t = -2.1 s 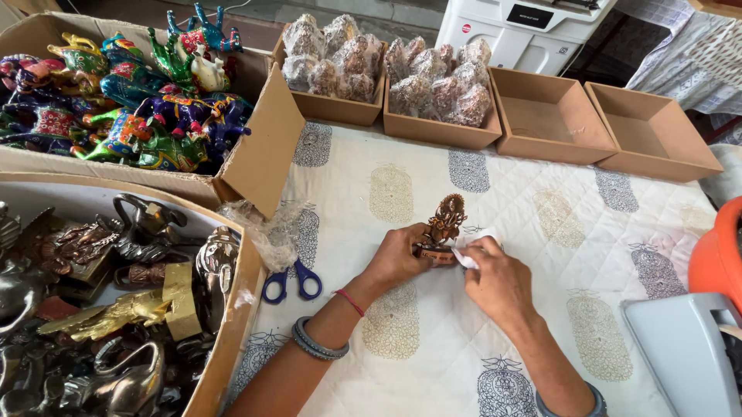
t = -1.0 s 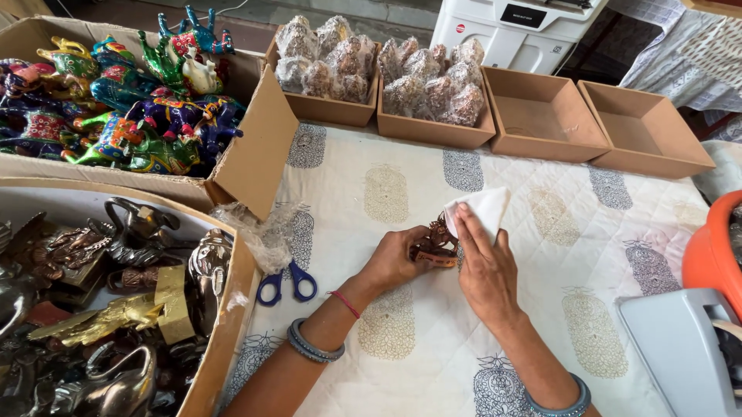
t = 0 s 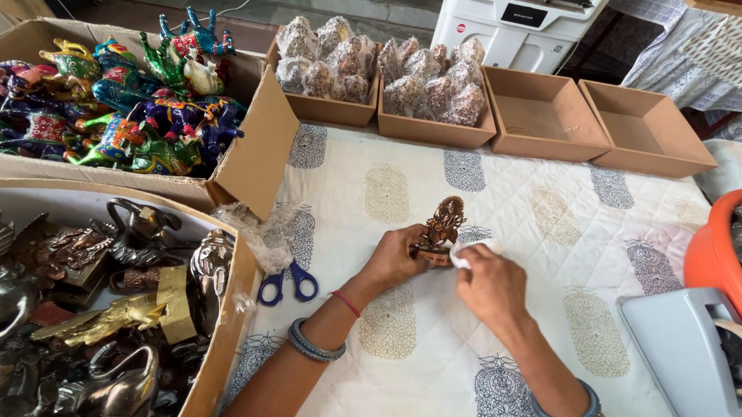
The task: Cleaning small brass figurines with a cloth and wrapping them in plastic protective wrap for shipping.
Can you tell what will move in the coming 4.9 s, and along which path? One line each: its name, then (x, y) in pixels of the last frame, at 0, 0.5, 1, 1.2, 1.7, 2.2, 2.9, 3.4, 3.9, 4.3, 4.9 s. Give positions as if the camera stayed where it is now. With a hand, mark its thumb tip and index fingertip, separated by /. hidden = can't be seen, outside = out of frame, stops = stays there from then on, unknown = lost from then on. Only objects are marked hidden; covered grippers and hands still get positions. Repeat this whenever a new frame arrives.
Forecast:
white cleaning cloth: (466, 251) (453, 230) (479, 241) (456, 242) (468, 248) (459, 232) (464, 228) (455, 237) (468, 233) (481, 230) (485, 215)
right hand: (469, 270)/(460, 259) (448, 273)/(427, 245) (480, 268)/(467, 256) (466, 269)/(450, 262) (466, 277)/(453, 254) (457, 269)/(449, 228) (468, 263)/(456, 232) (459, 272)/(443, 257) (464, 268)/(452, 241) (479, 258)/(470, 239) (475, 253)/(463, 212)

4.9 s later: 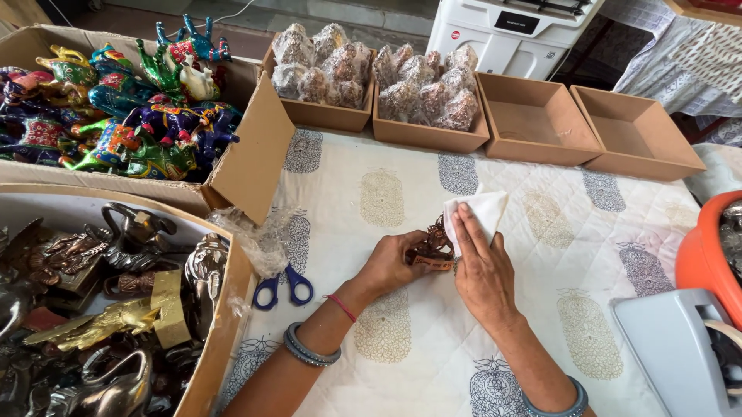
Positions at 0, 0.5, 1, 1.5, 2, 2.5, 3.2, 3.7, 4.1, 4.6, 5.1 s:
small bronze deity figurine: (435, 243) (437, 237) (428, 229) (436, 234) (433, 229) (438, 236) (425, 234) (437, 235) (432, 237) (422, 248) (441, 243)
white cleaning cloth: (479, 215) (480, 230) (446, 236) (463, 241) (443, 242) (474, 239) (446, 234) (473, 230) (468, 225) (451, 227) (475, 243)
left hand: (428, 270)/(432, 239) (429, 269)/(431, 244) (424, 264)/(425, 250) (428, 268)/(430, 246) (419, 259)/(418, 249) (428, 269)/(430, 248) (426, 267)/(424, 250) (427, 269)/(430, 242) (429, 267)/(429, 241) (430, 268)/(430, 247) (422, 268)/(431, 247)
right hand: (469, 254)/(457, 213) (469, 261)/(465, 243) (443, 279)/(427, 257) (465, 273)/(451, 257) (441, 288)/(423, 253) (471, 267)/(460, 251) (441, 275)/(429, 246) (463, 265)/(452, 243) (465, 258)/(462, 226) (447, 264)/(426, 238) (466, 252)/(473, 220)

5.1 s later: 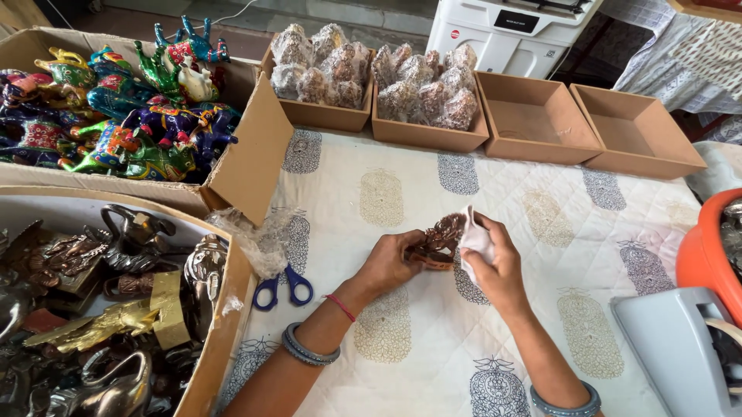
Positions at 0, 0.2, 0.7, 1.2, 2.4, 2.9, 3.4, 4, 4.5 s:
small bronze deity figurine: (439, 241) (438, 246) (414, 252) (416, 253) (416, 257) (414, 255) (407, 248) (412, 261) (412, 242)
white cleaning cloth: (473, 241) (471, 253) (423, 266) (435, 228) (460, 237) (456, 242) (430, 261) (436, 237) (425, 256)
left hand: (421, 267)/(430, 245) (421, 249)/(423, 226) (409, 221)/(408, 209) (409, 225)/(432, 245) (409, 218)/(425, 218) (407, 216)/(422, 217) (401, 210)/(416, 208) (411, 215)/(441, 207) (411, 213)/(441, 207)
right hand: (465, 250)/(472, 218) (455, 252)/(459, 240) (432, 290)/(419, 258) (440, 275)/(418, 236) (461, 263)/(451, 253) (443, 285)/(435, 269) (443, 289)/(429, 278) (438, 269)/(424, 234) (421, 288)/(409, 266)

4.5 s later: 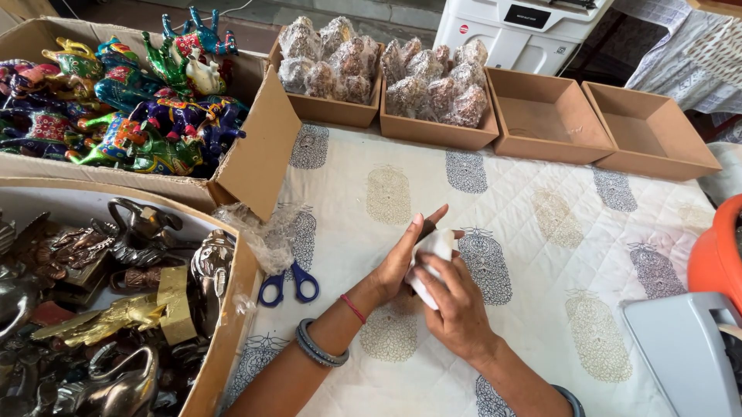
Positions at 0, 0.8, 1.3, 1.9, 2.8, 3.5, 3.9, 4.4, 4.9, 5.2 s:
small bronze deity figurine: (419, 243) (413, 252) (416, 248) (411, 245) (414, 266) (428, 260) (435, 257) (420, 271) (421, 257) (425, 268)
white cleaning cloth: (431, 257) (427, 255) (425, 252) (434, 246) (439, 237) (434, 254) (477, 254) (436, 246) (446, 251) (447, 240)
left hand: (418, 214)/(448, 208) (408, 211)/(427, 201) (413, 213)/(434, 202) (404, 212)/(427, 197) (414, 219)/(442, 205) (419, 220)/(444, 208) (446, 244)/(450, 240) (424, 221)/(448, 217) (413, 216)/(437, 206) (424, 219)/(447, 208)
right hand: (427, 290)/(414, 267) (441, 287)/(422, 264) (432, 291)/(416, 278) (438, 284)/(417, 252) (436, 279)/(420, 250) (423, 281)/(427, 258) (463, 251)/(468, 245) (440, 278)/(427, 252) (449, 278)/(440, 267) (448, 271)/(443, 239)

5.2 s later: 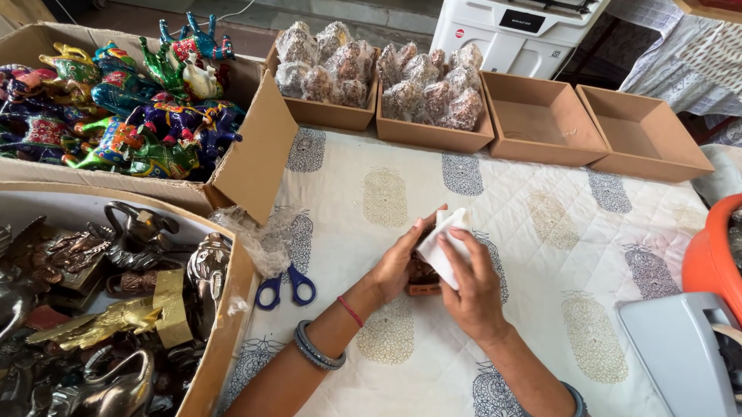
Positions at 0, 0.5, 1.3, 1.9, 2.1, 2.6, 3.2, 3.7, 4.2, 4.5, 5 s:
small bronze deity figurine: (422, 268) (422, 266) (422, 252) (433, 259) (426, 252) (424, 256) (431, 248) (435, 253) (436, 251) (439, 249) (430, 254)
white cleaning cloth: (443, 240) (447, 238) (443, 251) (467, 247) (465, 237) (455, 237) (446, 269) (457, 268) (452, 265) (437, 276) (456, 254)
left hand: (421, 219)/(444, 208) (420, 220)/(444, 211) (423, 219)/(446, 208) (430, 229)/(447, 216) (423, 221)/(440, 210) (423, 221)/(442, 204) (429, 227)/(455, 217) (435, 229)/(461, 224) (435, 232)/(459, 223) (437, 232)/(462, 225) (430, 226)/(457, 220)
right hand: (444, 271)/(440, 239) (443, 269)/(433, 247) (436, 284)/(422, 267) (459, 271)/(452, 265) (459, 267)/(449, 244) (450, 271)/(442, 235) (432, 292)/(430, 276) (468, 282)/(449, 270) (450, 284)/(448, 274) (416, 304)/(412, 296) (460, 268)/(451, 252)

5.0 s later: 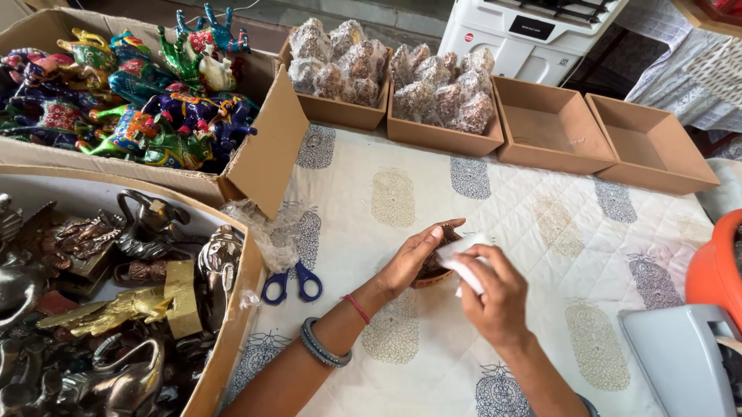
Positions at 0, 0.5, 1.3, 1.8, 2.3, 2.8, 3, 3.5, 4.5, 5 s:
white cleaning cloth: (463, 257) (457, 274) (444, 273) (452, 247) (441, 266) (459, 264) (450, 269) (458, 261) (448, 270) (447, 267)
right hand: (466, 271)/(458, 255) (463, 283)/(458, 271) (445, 290)/(448, 279) (443, 285)/(430, 258) (433, 294)/(427, 283) (456, 275)/(452, 264) (448, 285)/(445, 273) (447, 283)/(444, 275) (435, 293)/(431, 280) (435, 296)/(429, 278)

